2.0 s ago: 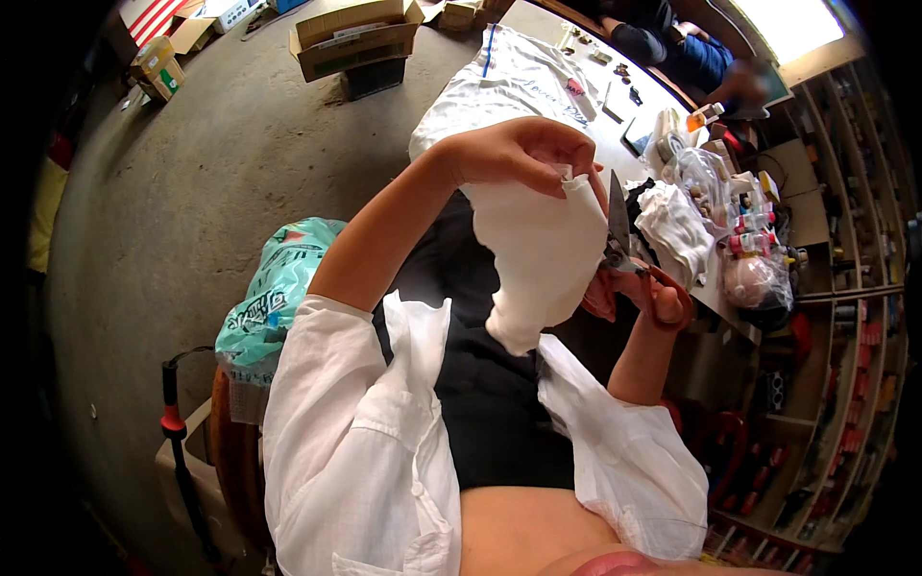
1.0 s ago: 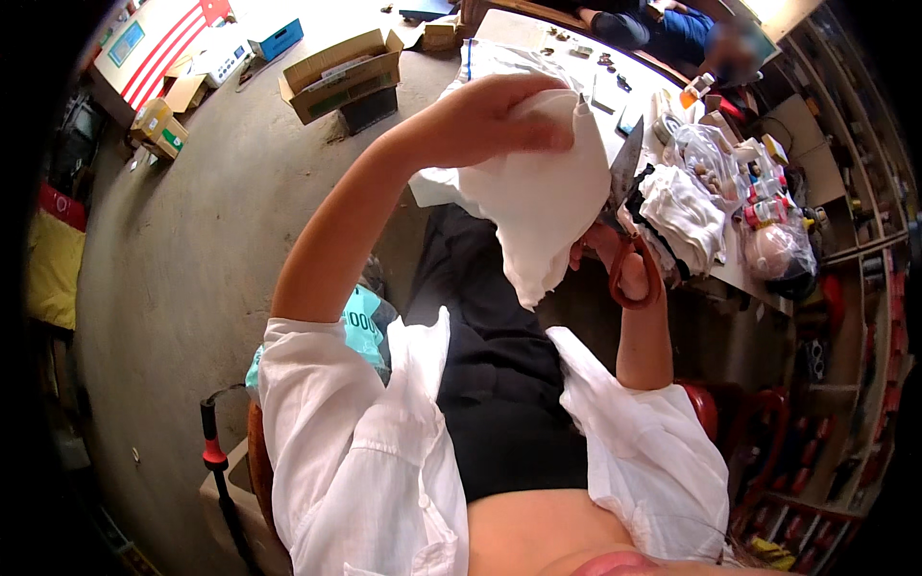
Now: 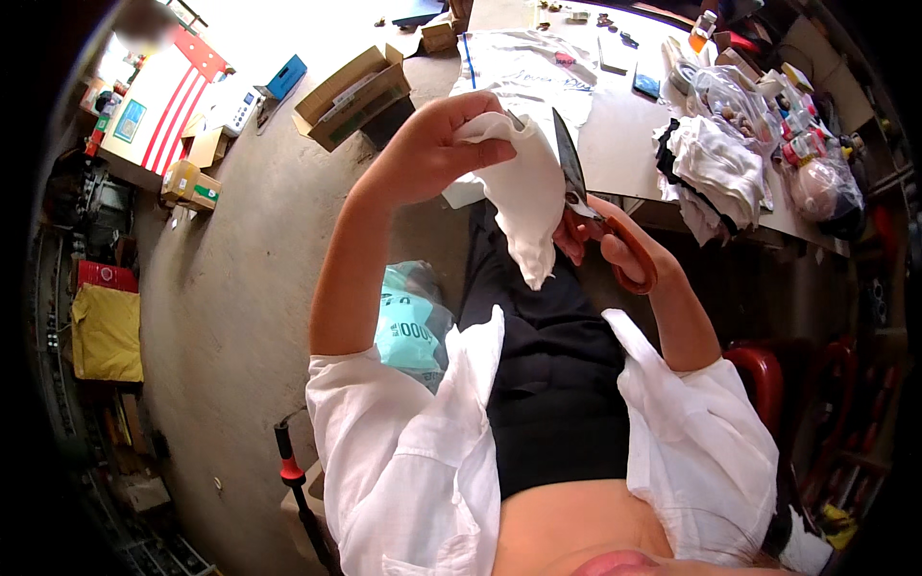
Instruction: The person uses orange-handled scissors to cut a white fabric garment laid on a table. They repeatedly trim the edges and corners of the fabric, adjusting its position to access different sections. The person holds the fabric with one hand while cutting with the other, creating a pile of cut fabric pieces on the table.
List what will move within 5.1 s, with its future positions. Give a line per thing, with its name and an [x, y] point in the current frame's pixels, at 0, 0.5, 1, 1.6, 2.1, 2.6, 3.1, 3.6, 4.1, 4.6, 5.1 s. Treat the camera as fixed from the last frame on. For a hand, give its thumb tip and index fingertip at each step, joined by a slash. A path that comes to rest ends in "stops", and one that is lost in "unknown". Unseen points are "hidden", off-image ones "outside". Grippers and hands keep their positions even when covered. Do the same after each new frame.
orange-handled scissors: [586, 210] [579, 205] [572, 234] [580, 247] [661, 294] [648, 326] [657, 320] [651, 316] [607, 301] [591, 219] [590, 195]
small white fabric piece: [524, 190] [508, 200] [510, 242] [500, 270] [542, 200] [764, 133] [718, 154] stops
white printed garment with blue trim: [529, 86] [529, 86] [529, 86] [529, 86] [529, 86] [529, 86] [529, 86] [529, 86] [529, 86] [529, 86] [476, 128]
left hand: [506, 156]/[515, 121] [507, 150]/[519, 143] [538, 216]/[535, 213] [531, 281]/[531, 267] [550, 175]/[551, 170] [767, 77]/[759, 78] [666, 121]/[652, 110] [716, 478]/[748, 476] outside outside [450, 184]/[424, 184]
right hand: [625, 246]/[556, 224] [630, 227]/[547, 247] [611, 227]/[571, 282] [614, 234]/[593, 287] [658, 289]/[640, 314] [640, 323]/[627, 349] [648, 319]/[638, 336] [630, 318]/[628, 330] [585, 313]/[592, 328] [565, 228]/[588, 231] [561, 189]/[572, 195]

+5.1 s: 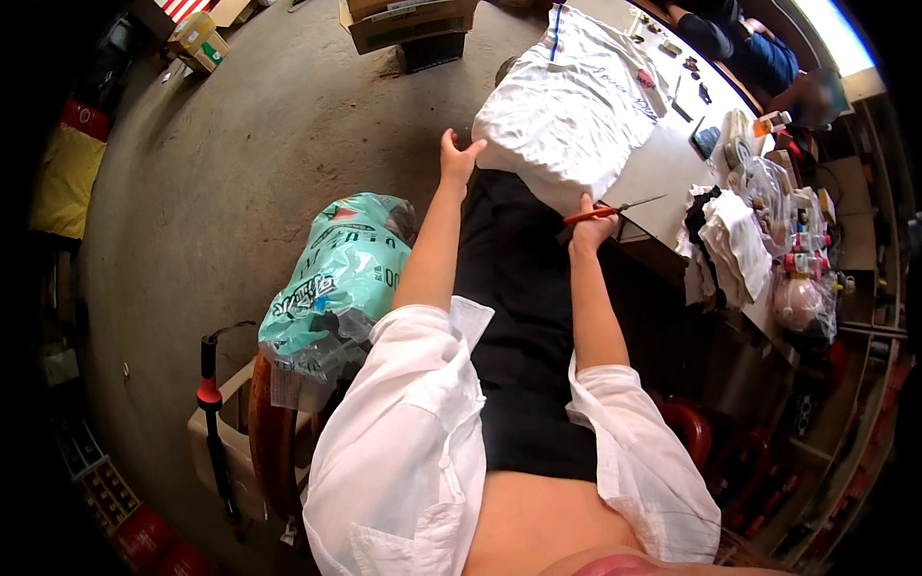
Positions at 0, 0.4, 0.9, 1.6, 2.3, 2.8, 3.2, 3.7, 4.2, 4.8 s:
orange-handled scissors: [611, 212] [635, 217] [627, 210] [588, 198] [620, 241] [621, 257] [589, 293] [590, 282] stops
white printed garment with blue trim: [571, 109] [565, 120] [594, 107] [599, 115] [618, 136] stops
left hand: [481, 141]/[451, 129] [487, 159]/[483, 154] [561, 183]/[553, 175] [564, 113]/[555, 115] [569, 203]/[572, 190] [580, 217]/[581, 219] [585, 219]/[585, 221] [582, 220]/[582, 220] [576, 216]/[579, 219] [575, 213]/[578, 217]
right hand: [586, 194]/[594, 204] [614, 203]/[616, 211] [595, 199]/[599, 208] [560, 201]/[575, 206] [593, 234]/[600, 236] [606, 249]/[599, 260] [594, 292]/[564, 304] [589, 280]/[567, 292] stops

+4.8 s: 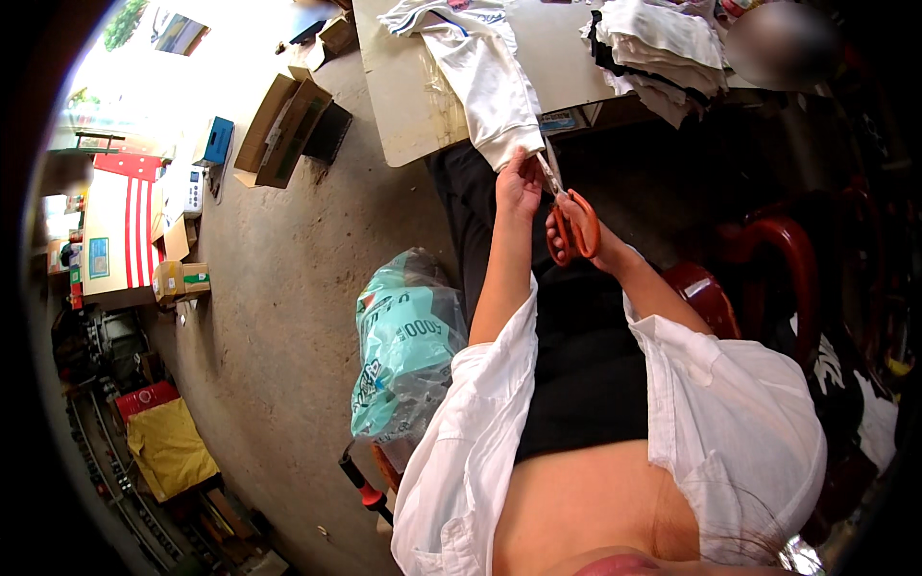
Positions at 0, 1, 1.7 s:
orange-handled scissors: [562, 197] [561, 186] [561, 178]
white printed garment with blue trim: [478, 72] [481, 70] [524, 66]
left hand: [516, 148]/[522, 148] [532, 151]/[545, 153] [550, 570]/[608, 500]
right hand: [561, 197]/[552, 226] [561, 182]/[553, 213] [562, 170]/[559, 204]

